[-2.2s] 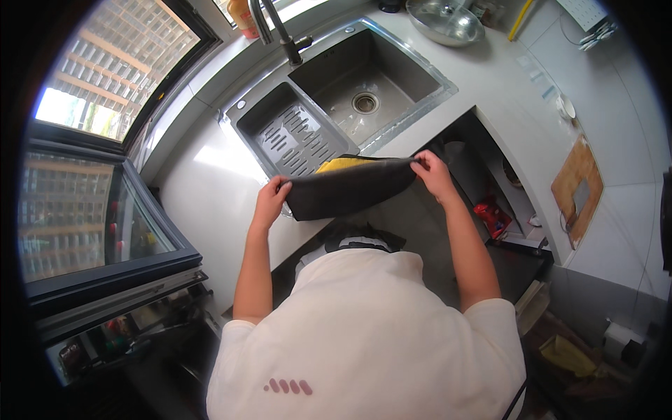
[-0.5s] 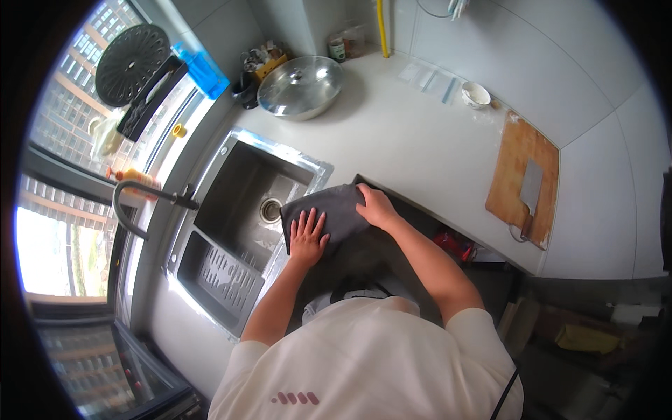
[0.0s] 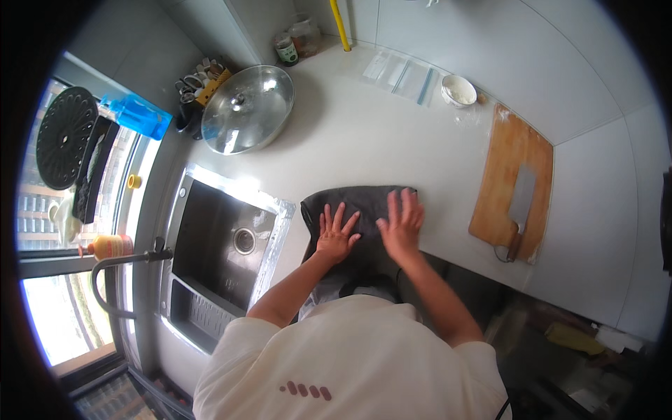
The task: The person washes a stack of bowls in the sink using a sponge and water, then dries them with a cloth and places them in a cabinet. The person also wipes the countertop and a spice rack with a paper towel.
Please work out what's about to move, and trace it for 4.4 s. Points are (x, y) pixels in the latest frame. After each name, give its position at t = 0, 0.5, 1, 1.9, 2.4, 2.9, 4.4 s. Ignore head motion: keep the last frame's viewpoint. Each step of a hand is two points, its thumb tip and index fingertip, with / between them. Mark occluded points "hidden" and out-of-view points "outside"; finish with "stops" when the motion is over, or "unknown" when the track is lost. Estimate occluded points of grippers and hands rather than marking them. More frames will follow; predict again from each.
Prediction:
dark gray and yellow cloth: (360, 211) (361, 176) (349, 117) (416, 205) (435, 177) (306, 188) (249, 357)
left hand: (358, 234)/(358, 212) (358, 197)/(361, 175) (345, 126)/(346, 110) (415, 227)/(427, 210) (436, 197)/(446, 185) (322, 219)/(300, 193) (252, 354)/(237, 351)
right hand: (378, 221)/(390, 194) (346, 186)/(354, 157) (334, 118)/(341, 98) (419, 229)/(430, 200) (435, 197)/(450, 175) (315, 200)/(302, 176) (276, 352)/(249, 352)

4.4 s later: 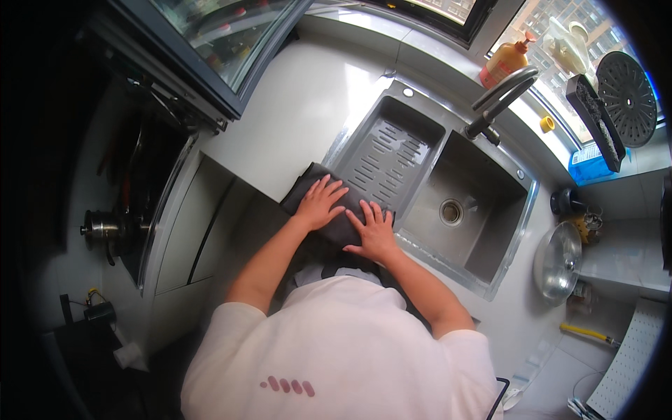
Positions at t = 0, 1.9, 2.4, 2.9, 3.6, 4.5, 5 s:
dark gray and yellow cloth: (338, 206) (311, 193) (308, 178) (308, 59) (288, 145) (308, 135) (304, 130)
left hand: (340, 209)/(344, 188) (292, 156)/(296, 143) (280, 135)/(283, 131) (245, 100)/(247, 91) (251, 127)/(248, 100) (293, 130)/(288, 112) (278, 136)/(267, 122)
right hand: (348, 248)/(350, 212) (348, 181)/(357, 167) (360, 173)/(361, 166) (377, 91)/(371, 75) (343, 110)/(343, 94) (313, 132)/(320, 112) (305, 153)/(303, 131)

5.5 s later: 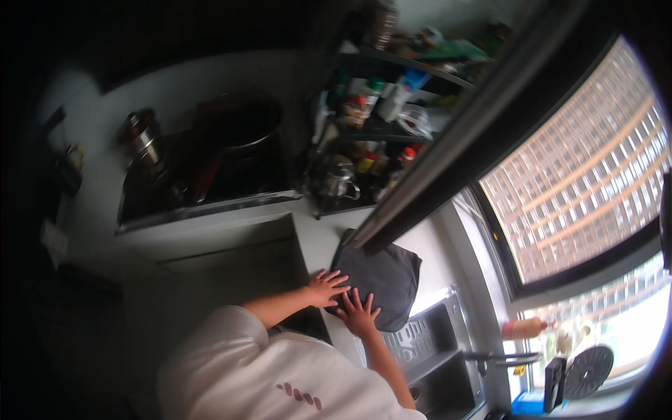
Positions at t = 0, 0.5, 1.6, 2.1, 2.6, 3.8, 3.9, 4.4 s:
left hand: (335, 302)/(349, 286) (293, 298)/(298, 279) (209, 356)/(204, 347) (196, 355)/(196, 349) (214, 346)/(215, 339) (262, 297)/(267, 292) (260, 295)/(265, 290) (298, 276)/(306, 270)
right hand: (339, 313)/(348, 292) (302, 307)/(306, 289) (274, 336)/(269, 326) (314, 325)/(313, 315) (342, 346)/(344, 335) (337, 357)/(355, 355) (338, 356)/(356, 355) (335, 351)/(349, 358)

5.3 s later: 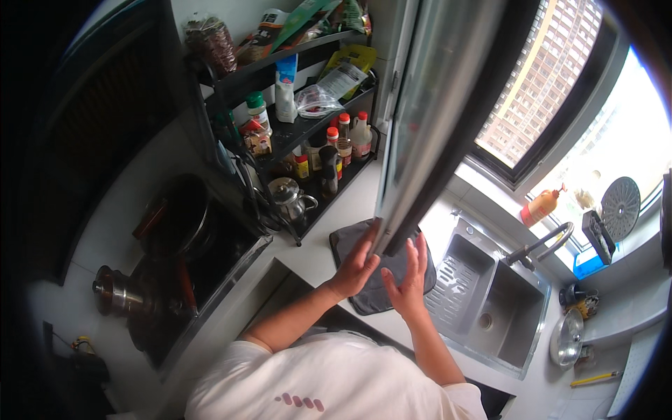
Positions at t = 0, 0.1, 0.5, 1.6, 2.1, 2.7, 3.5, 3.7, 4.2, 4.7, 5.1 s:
gray-framed window sash: (446, 94) (471, 92) (487, 100) (449, 121) stops
clear zip bag with dark red contents: (317, 102) (317, 102) (317, 99) (349, 109) (355, 225) (348, 230) (352, 236) (352, 238) (348, 232) (347, 235) (349, 229)
left hand: (378, 258)/(377, 228) (377, 253)/(383, 227) (325, 121)/(326, 100) (340, 94)/(344, 85) (343, 210)/(345, 202) (335, 219)/(336, 215) (352, 227)/(350, 224) (355, 232)/(350, 228) (344, 225)/(340, 221) (346, 227)/(343, 223) (346, 224)/(347, 214)
right hand: (386, 271)/(407, 241) (386, 257)/(416, 233) (409, 244)/(443, 233) (372, 231)/(390, 206) (374, 222)/(380, 216) (365, 226)/(367, 224) (362, 229)/(366, 231) (361, 231)/(365, 232) (364, 226)/(368, 228) (360, 226)/(361, 220) (364, 221)/(366, 217)

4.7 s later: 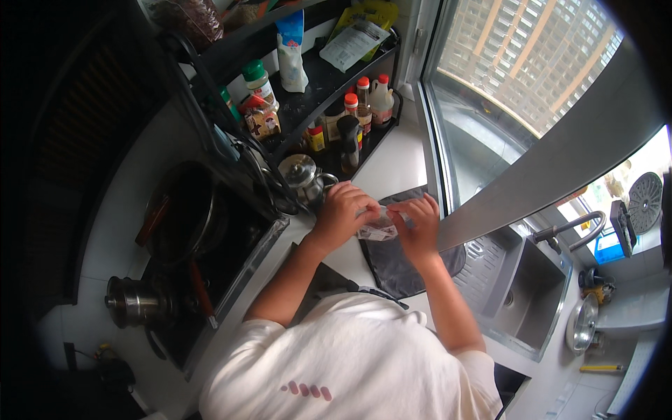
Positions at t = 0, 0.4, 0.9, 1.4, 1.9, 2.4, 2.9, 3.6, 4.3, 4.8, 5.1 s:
clear zip bag with dark red contents: (378, 225) (381, 220) (378, 218) (377, 218) (380, 222) (375, 222) (377, 221) (370, 224) (350, 204) (360, 156) (377, 80)
left hand: (375, 215)/(372, 209) (376, 213)/(376, 200) (373, 208)/(367, 206) (373, 211)/(369, 207) (375, 216)/(372, 213) (370, 214)/(367, 210) (364, 214)/(361, 211) (367, 213)/(362, 211) (333, 190)/(326, 189) (294, 165)/(294, 139) (285, 164)/(285, 144)
right hand: (392, 213)/(393, 206) (397, 209)/(400, 205) (393, 210)/(396, 198) (394, 212)/(395, 210) (389, 218)/(393, 212) (394, 215)/(395, 211) (384, 218)/(389, 203) (389, 216)/(390, 213) (393, 216)/(396, 197) (408, 154)/(407, 152) (424, 77)/(425, 77)

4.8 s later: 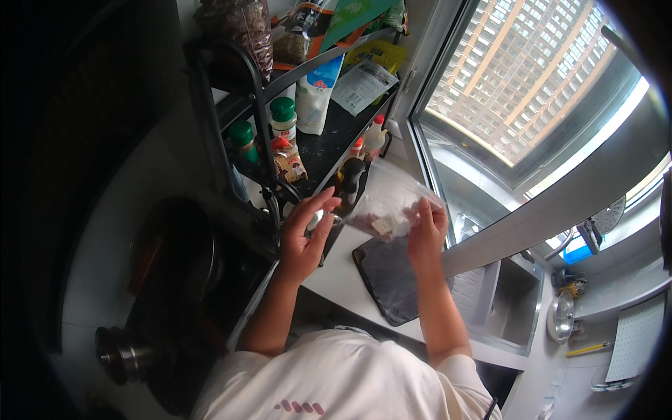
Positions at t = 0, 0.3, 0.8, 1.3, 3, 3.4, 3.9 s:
clear zip bag with dark red contents: (391, 207) (401, 133) (359, 83) (354, 77) stops
white and blue pouch: (316, 96) (316, 96) (316, 96) (316, 96) (313, 99) (297, 96) (295, 103)
left hand: (331, 216)/(332, 190) (317, 214)/(320, 194) (314, 203)/(316, 184) (316, 205)/(317, 187) (323, 210)/(325, 187) stops
right hand: (424, 202)/(422, 199) (438, 131)/(437, 130) (373, 73)/(384, 75) (371, 67)/(372, 62) (314, 125)/(323, 110) (291, 123)/(293, 115) (340, 103)/(343, 92)

